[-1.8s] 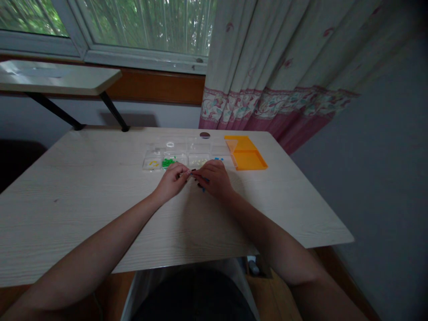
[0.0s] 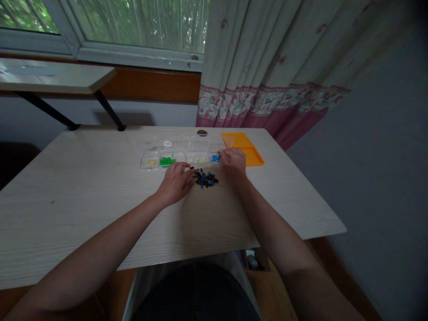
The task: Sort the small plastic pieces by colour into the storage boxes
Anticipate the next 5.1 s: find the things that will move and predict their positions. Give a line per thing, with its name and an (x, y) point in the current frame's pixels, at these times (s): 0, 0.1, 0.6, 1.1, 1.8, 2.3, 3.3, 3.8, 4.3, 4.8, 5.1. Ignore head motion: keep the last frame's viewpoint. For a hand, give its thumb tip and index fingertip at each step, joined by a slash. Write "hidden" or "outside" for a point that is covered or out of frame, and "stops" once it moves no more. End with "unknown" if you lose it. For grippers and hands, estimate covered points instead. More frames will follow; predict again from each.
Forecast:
small blue plastic piece: hidden hidden hidden (191, 178) (189, 172) (216, 152) hidden hidden hidden hidden hidden
left hand: (193, 181)/(197, 171) (193, 182)/(197, 173) (187, 178)/(189, 175) (190, 180)/(189, 180) (189, 172)/(189, 177) (188, 172)/(191, 173) (190, 178)/(196, 171) (191, 178)/(192, 177) (189, 171)/(189, 173) (191, 171)/(188, 166) (190, 172)/(191, 167)
right hand: (222, 151)/(219, 155) (221, 151)/(219, 155) (221, 152)/(218, 155) (218, 152)/(215, 156) (193, 176)/(190, 176) (220, 151)/(217, 153) (217, 152)/(215, 155) (217, 153)/(215, 156) (198, 170)/(196, 169) (191, 176)/(189, 173) (193, 175)/(189, 175)

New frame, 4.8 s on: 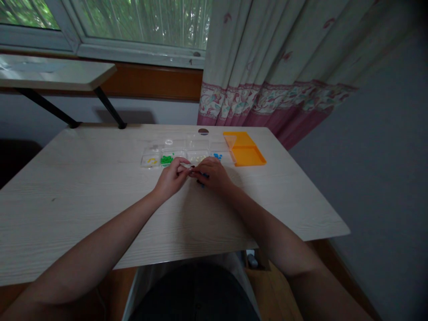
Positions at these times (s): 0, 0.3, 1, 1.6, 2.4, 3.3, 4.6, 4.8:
small blue plastic piece: (190, 170) (190, 169) (219, 152) hidden hidden hidden hidden hidden
small blue plastic piece: hidden hidden hidden hidden (195, 175) (190, 170) (218, 153) hidden
left hand: (191, 169)/(189, 164) (191, 170)/(191, 165) (191, 173)/(196, 170) (198, 189)/(203, 186) (194, 173)/(193, 177) (190, 169)/(191, 175) (197, 184)/(202, 179) (197, 185)/(201, 180)
right hand: (192, 175)/(190, 172) (194, 173)/(190, 173) (221, 152)/(219, 154) (219, 153)/(217, 154) (210, 158)/(208, 158) (197, 170)/(194, 172) (220, 151)/(218, 154) (220, 152)/(218, 154)

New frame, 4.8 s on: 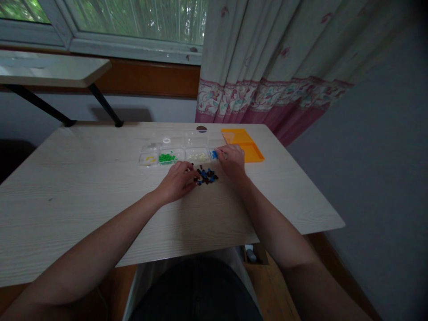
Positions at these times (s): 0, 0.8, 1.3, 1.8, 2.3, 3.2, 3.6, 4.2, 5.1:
small blue plastic piece: hidden hidden (190, 166) (192, 168) (199, 163) hidden hidden hidden hidden
left hand: (196, 183)/(200, 178) (196, 182)/(198, 181) (188, 168)/(188, 168) (190, 169)/(190, 170) (189, 168)/(192, 168) (192, 179)/(197, 175) (193, 180)/(195, 177) (191, 173)/(192, 173) (192, 177)/(196, 174)
right hand: (218, 149)/(216, 152) (217, 150)/(216, 152) (206, 158)/(204, 157) (195, 170)/(193, 169) (199, 162)/(200, 163) (220, 147)/(219, 150) (219, 147)/(218, 151) (203, 162)/(201, 162) (219, 149)/(218, 152)

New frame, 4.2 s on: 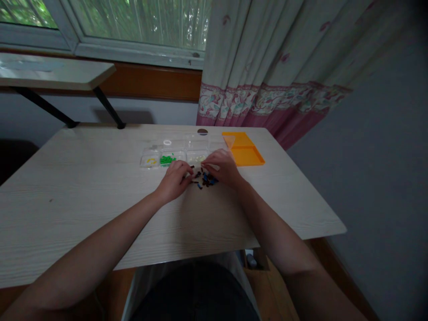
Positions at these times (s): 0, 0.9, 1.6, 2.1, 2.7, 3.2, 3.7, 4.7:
small blue plastic piece: (195, 183) (195, 183) (193, 176) (191, 171) (204, 159) (218, 151) hidden hidden
left hand: (192, 176)/(193, 175) (193, 180)/(196, 177) (197, 187)/(198, 185) (191, 173)/(190, 174) (190, 170)/(192, 173) (193, 177)/(197, 172) (197, 188)/(205, 181) (196, 184)/(198, 182)
right hand: (203, 165)/(202, 165) (219, 153)/(218, 155) (217, 151)/(215, 155) (198, 170)/(197, 169) (207, 158)/(206, 160) (221, 150)/(218, 153) (217, 151)/(215, 155) (216, 152)/(214, 155)

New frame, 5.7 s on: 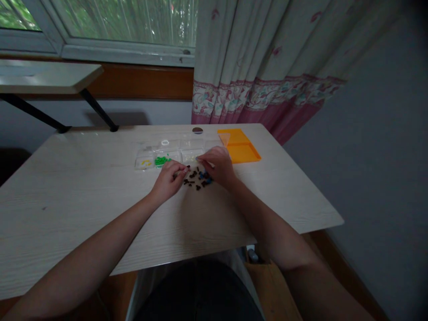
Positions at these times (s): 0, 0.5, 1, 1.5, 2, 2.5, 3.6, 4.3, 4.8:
small blue plastic piece: (197, 159) (214, 151) hidden hidden hidden hidden hidden hidden hidden
small blue plastic piece: hidden hidden hidden (195, 180) (194, 181) hidden (194, 164) (222, 149) hidden
left hand: (186, 171)/(188, 171) (191, 180)/(196, 172) (195, 188)/(202, 178) (193, 185)/(198, 176) (188, 183)/(196, 180) (193, 183)/(194, 181) (183, 168)/(185, 176) (187, 171)/(188, 176) (188, 173)/(188, 176)
right hand: (200, 160)/(198, 161) (216, 150)/(214, 152) (214, 149)/(212, 153) (213, 149)/(212, 153) (212, 150)/(211, 154) (212, 150)/(211, 154) (196, 165)/(194, 166) (224, 150)/(222, 151) (212, 181)/(210, 180)

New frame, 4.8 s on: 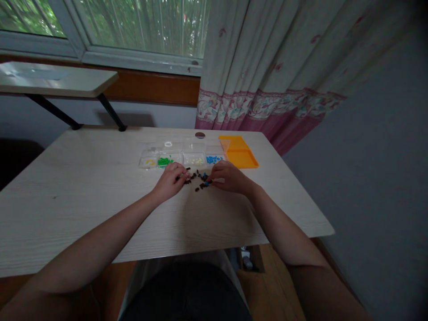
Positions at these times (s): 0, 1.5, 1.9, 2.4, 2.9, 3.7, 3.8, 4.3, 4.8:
small blue plastic piece: hidden hidden hidden (209, 176) (209, 176) (219, 158) (221, 158) hidden hidden
left hand: (188, 174)/(188, 177) (190, 176)/(190, 178) (189, 176)/(190, 177) (190, 177)/(191, 178) (190, 177)/(190, 179) (189, 176)/(190, 178) (189, 176)/(191, 177) (192, 182)/(195, 177) (189, 180)/(191, 176)
right hand: (210, 183)/(208, 183) (210, 181)/(208, 180) (210, 180)/(208, 180) (212, 179)/(208, 178) (211, 181)/(209, 179) (222, 156)/(222, 158) (224, 156)/(223, 157) (218, 160)/(217, 160) (213, 177)/(211, 176)

